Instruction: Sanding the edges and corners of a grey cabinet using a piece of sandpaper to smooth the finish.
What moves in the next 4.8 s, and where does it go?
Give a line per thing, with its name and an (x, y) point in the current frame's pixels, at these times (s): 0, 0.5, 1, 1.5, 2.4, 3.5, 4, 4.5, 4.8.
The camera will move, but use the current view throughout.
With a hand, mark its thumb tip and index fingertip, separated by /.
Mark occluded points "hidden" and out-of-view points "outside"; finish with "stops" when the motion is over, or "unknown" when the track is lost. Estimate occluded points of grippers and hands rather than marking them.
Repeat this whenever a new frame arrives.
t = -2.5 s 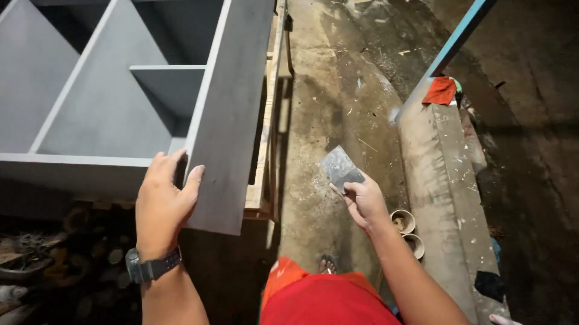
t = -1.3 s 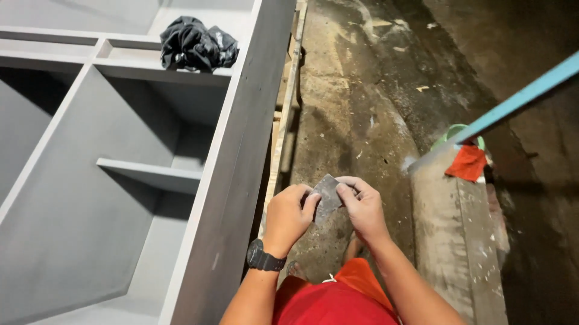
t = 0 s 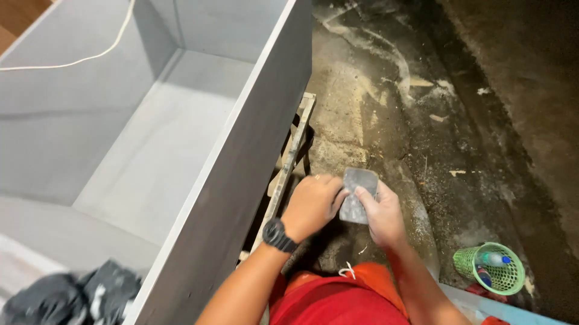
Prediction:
grey piece of sandpaper: (358, 193) (375, 101) (352, 51) (341, 29) (308, 4) outside outside (289, 8) outside
left hand: (346, 191)/(337, 194) (369, 103)/(367, 104) (351, 55)/(349, 54) (334, 18)/(331, 15) outside outside outside outside outside
right hand: (354, 187)/(350, 180) (365, 112)/(358, 95) (346, 65)/(340, 56) (338, 18)/(331, 21) outside/(302, 6) outside outside (299, 13)/(281, 0) (319, 0)/outside

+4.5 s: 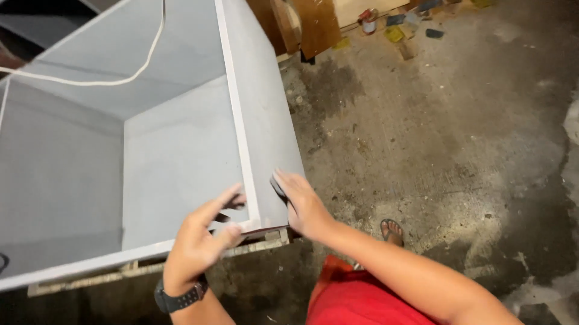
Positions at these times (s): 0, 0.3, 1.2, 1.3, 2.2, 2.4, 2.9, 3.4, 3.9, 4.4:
grey piece of sandpaper: (278, 188) (278, 213) (277, 209) (275, 205) (293, 205) (278, 154) (275, 151) (276, 166) (266, 162) (259, 164)
left hand: (240, 224)/(239, 185) (232, 191)/(223, 176) (240, 190)/(223, 178) stops
right hand: (293, 199)/(275, 173) (292, 234)/(279, 209) (307, 232)/(273, 208) (302, 226)/(272, 203) (316, 239)/(292, 196) (302, 184)/(280, 145) (298, 186)/(279, 140) (281, 199)/(283, 155) (283, 198)/(270, 152) (293, 204)/(260, 154)

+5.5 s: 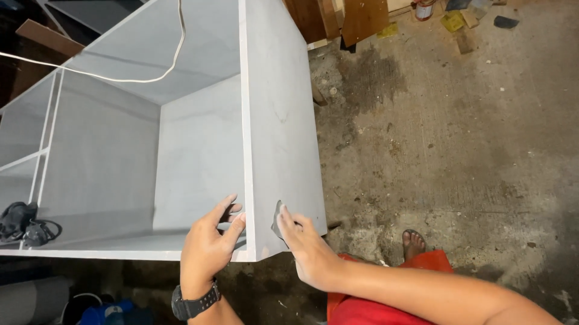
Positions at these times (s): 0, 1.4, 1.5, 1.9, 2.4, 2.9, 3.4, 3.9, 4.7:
grey piece of sandpaper: (279, 220) (289, 172) (294, 218) (293, 171) (299, 176) (301, 189) (307, 195) (306, 184) (297, 191)
right hand: (298, 246)/(280, 216) (305, 219)/(290, 159) (316, 253)/(295, 208) (306, 214)/(295, 159) (315, 215)/(300, 165) (313, 225)/(303, 176) (321, 235)/(310, 183) (314, 223)/(307, 172) (309, 227)/(299, 179)

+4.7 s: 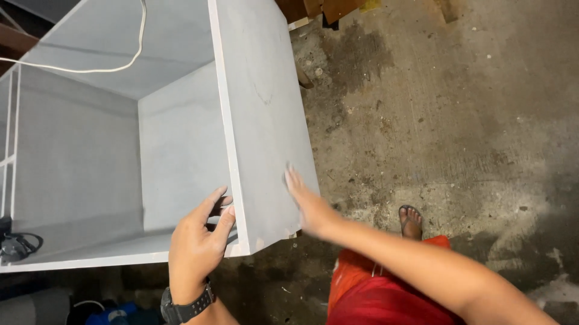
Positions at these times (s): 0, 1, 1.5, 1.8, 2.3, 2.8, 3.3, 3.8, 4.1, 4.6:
grey piece of sandpaper: (289, 175) (293, 206) (283, 206) (271, 187) (260, 218) (262, 236) (280, 228) (295, 194) (292, 165) (299, 171)
left hand: (232, 209)/(225, 190) (268, 209)/(266, 186) (241, 243)/(238, 231) (222, 289)/(249, 260) (199, 259)/(220, 233) (207, 257)/(223, 236) (263, 260)/(265, 232) (257, 231)/(242, 204) (252, 229)/(246, 203) (249, 229)/(246, 207)
right hand: (305, 211)/(289, 162) (311, 238)/(289, 200) (303, 239)/(281, 199) (288, 220)/(270, 181) (285, 261)/(261, 215) (290, 279)/(262, 241) (303, 266)/(280, 225) (309, 223)/(296, 186) (305, 192)/(293, 157) (309, 199)/(299, 162)

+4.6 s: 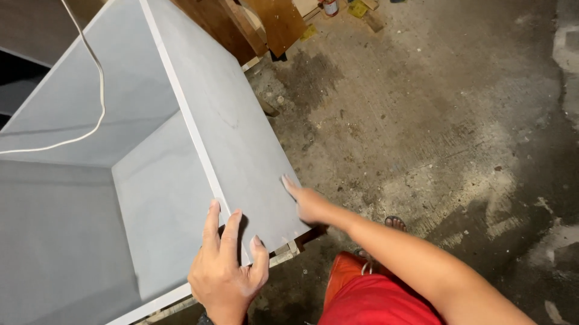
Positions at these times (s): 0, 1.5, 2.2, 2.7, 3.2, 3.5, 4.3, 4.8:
grey piece of sandpaper: (285, 182) (302, 193) (306, 202) (310, 206) (302, 190) (296, 182) (291, 180) (299, 193)
right hand: (302, 206)/(282, 174) (321, 217)/(300, 185) (325, 232)/(305, 193) (328, 232)/(310, 195) (319, 215)/(301, 180) (316, 207)/(295, 176) (307, 205)/(288, 172) (318, 227)/(301, 185)

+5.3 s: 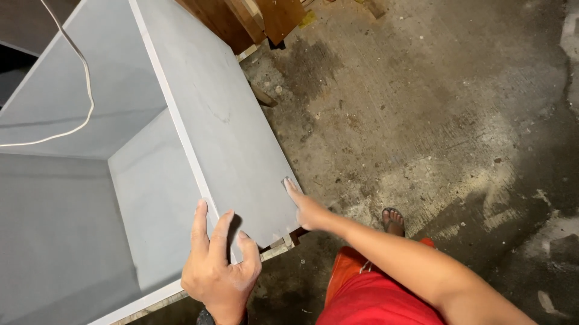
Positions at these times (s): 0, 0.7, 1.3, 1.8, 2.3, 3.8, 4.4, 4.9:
grey piece of sandpaper: (287, 185) (297, 207) (304, 215) (304, 213) (301, 203) (305, 207) (305, 214) (301, 207)
left hand: (230, 235)/(233, 216) (232, 236)/(234, 216) (232, 233)/(235, 218) (234, 235)/(236, 217) (232, 236)/(235, 218) (233, 235)/(233, 218) (236, 238)/(232, 220) (241, 238)/(215, 202)
right hand: (302, 214)/(288, 177) (315, 232)/(297, 198) (323, 240)/(303, 208) (327, 243)/(304, 204) (318, 229)/(300, 192) (316, 223)/(299, 200) (316, 230)/(301, 204) (313, 219)/(294, 197)

